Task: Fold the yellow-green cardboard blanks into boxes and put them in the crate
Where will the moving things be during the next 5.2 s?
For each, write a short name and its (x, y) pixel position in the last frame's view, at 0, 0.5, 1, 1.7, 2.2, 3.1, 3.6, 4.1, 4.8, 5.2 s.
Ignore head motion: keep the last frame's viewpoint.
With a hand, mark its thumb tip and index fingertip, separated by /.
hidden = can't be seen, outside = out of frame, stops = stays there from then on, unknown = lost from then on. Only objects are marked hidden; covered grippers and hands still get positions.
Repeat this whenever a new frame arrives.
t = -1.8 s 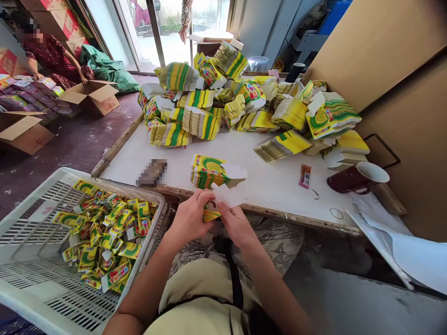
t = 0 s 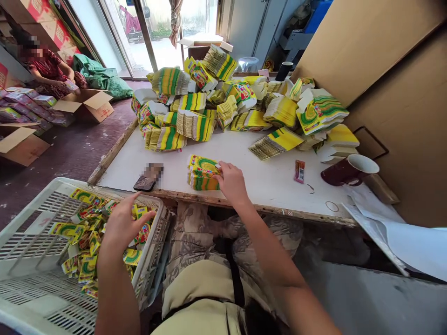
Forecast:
yellow-green cardboard box blank: (208, 167) (172, 194) (192, 196) (207, 210) (203, 203) (183, 205) hidden hidden hidden hidden
yellow-green cardboard box blank: hidden (207, 165) (207, 165) (207, 165) (207, 165) (207, 165) (208, 162) (167, 199) (198, 203) (208, 216)
left hand: (155, 209)/(144, 193) (160, 191)/(180, 181) (176, 197)/(181, 186) (207, 221)/(211, 199) (199, 214)/(198, 196) (186, 212)/(178, 196) (168, 210)/(161, 196) (153, 194)/(175, 189) (199, 225)/(192, 189) (211, 225)/(205, 196)
right hand: (216, 173)/(217, 162) (185, 218)/(191, 196) (208, 199)/(207, 202) (210, 200)/(200, 185) (207, 209)/(206, 185) (189, 209)/(188, 186) (215, 173)/(215, 160) (176, 230)/(181, 205) (211, 209)/(198, 210) (206, 206)/(202, 191)

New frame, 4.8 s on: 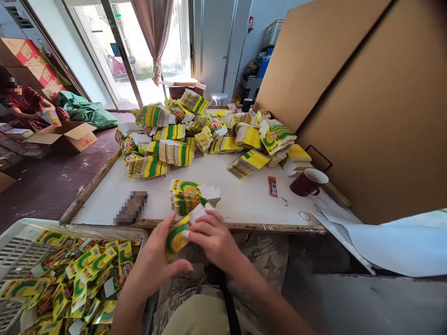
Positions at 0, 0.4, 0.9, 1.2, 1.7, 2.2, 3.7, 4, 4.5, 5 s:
yellow-green cardboard box blank: (182, 233) (192, 246) (189, 243) (183, 236) (188, 235) hidden hidden hidden hidden hidden
yellow-green cardboard box blank: (189, 189) (189, 189) (189, 189) (189, 189) (189, 189) (192, 191) (184, 233) (188, 236) (187, 243) (183, 237)
left hand: (184, 258)/(176, 218) (198, 255)/(188, 224) (186, 244)/(182, 223) (186, 242)/(180, 225) (189, 243)/(187, 223) (111, 249)/(97, 236) (191, 255)/(179, 219) (195, 251)/(182, 221) (191, 249)/(183, 223) (184, 248)/(180, 227)
right hand: (194, 238)/(181, 240) (189, 235)/(186, 219) (194, 242)/(181, 223) (187, 247)/(181, 223) (189, 243)/(188, 232) (200, 199)/(199, 189) (190, 242)/(181, 237) (196, 230)/(186, 217) (189, 241)/(178, 222) (188, 250)/(182, 234)

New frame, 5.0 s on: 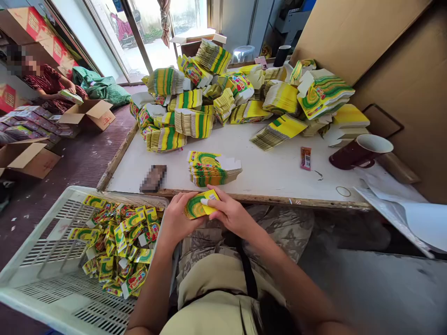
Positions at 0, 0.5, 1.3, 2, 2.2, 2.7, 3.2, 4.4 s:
yellow-green cardboard box blank: (202, 204) (158, 199) hidden hidden hidden hidden hidden hidden
yellow-green cardboard box blank: (207, 160) (207, 160) (176, 196) (200, 204) (208, 204) (209, 205) (202, 204) (163, 206)
left hand: (203, 214)/(198, 195) (166, 210)/(152, 196) (158, 196)/(177, 187) (209, 223)/(196, 190) (213, 217)/(206, 188) (210, 219)/(210, 197) (203, 214)/(200, 195) (169, 219)/(158, 201)
right hand: (208, 216)/(201, 201) (204, 184)/(209, 164) (186, 221)/(188, 197) (208, 215)/(201, 206) (211, 199)/(209, 179) (204, 213)/(202, 184) (209, 212)/(203, 192) (206, 186)/(206, 166)

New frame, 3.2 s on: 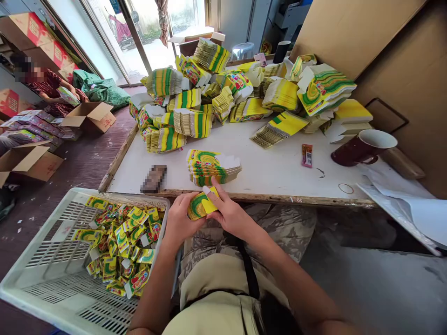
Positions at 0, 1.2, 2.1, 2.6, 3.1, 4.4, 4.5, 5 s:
yellow-green cardboard box blank: (203, 204) (164, 206) hidden hidden hidden hidden hidden hidden
yellow-green cardboard box blank: (207, 158) (207, 158) (171, 196) (196, 196) (212, 207) (204, 201) (205, 201) (145, 216)
left hand: (204, 214)/(200, 195) (170, 219)/(159, 202) (148, 197)/(171, 183) (173, 207)/(177, 183) (218, 218)/(209, 189) (208, 213)/(202, 193) (209, 212)/(203, 192) (155, 220)/(141, 207)
right hand: (210, 212)/(204, 192) (206, 186)/(206, 166) (183, 226)/(182, 198) (217, 196)/(207, 196) (211, 194)/(207, 181) (216, 209)/(207, 203) (216, 208)/(208, 202) (210, 173)/(211, 159)

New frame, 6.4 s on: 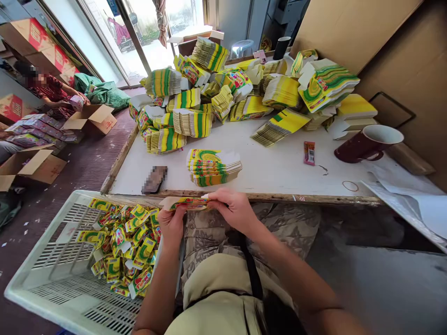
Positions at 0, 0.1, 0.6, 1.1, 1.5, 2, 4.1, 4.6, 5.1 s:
yellow-green cardboard box blank: (186, 203) (194, 199) (206, 208) (204, 205) (203, 205) (145, 219) hidden hidden hidden
yellow-green cardboard box blank: (207, 156) (207, 156) (207, 156) (207, 156) (207, 156) (207, 156) (201, 190) (222, 186) (238, 209)
left hand: (180, 205)/(183, 194) (173, 215)/(177, 186) (211, 220)/(201, 193) (204, 215)/(197, 194) (206, 218)/(199, 198) (155, 225)/(142, 209) unknown
right hand: (210, 199)/(204, 199) (215, 196)/(208, 197) (206, 201)/(200, 186) (210, 206)/(197, 192) (213, 213)/(208, 209) (212, 175)/(212, 160) (209, 210)/(213, 196) (249, 190)/(237, 193) (236, 197)/(227, 179)

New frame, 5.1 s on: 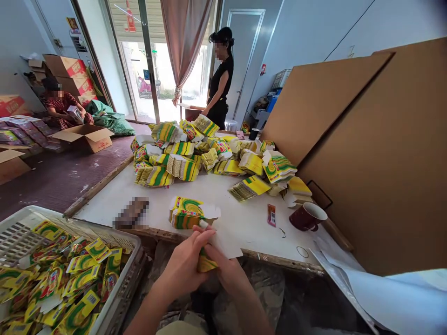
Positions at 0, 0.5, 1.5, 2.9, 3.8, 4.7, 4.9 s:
yellow-green cardboard box blank: (208, 256) (198, 250) (192, 236) hidden hidden hidden hidden
yellow-green cardboard box blank: (190, 206) (190, 206) (190, 206) (190, 205) (178, 230) (199, 262) (203, 258)
left hand: (202, 267)/(211, 232) (197, 267)/(203, 234) (157, 229)/(168, 216) (174, 231)/(168, 218) (172, 230)/(175, 225) (211, 277)/(207, 233) (210, 275)/(209, 242)
right hand: (209, 242)/(204, 223) (198, 257)/(196, 232) (205, 243)/(202, 234) (197, 214)/(204, 204) (191, 241)/(190, 238) (201, 246)/(197, 230) (207, 246)/(202, 232)

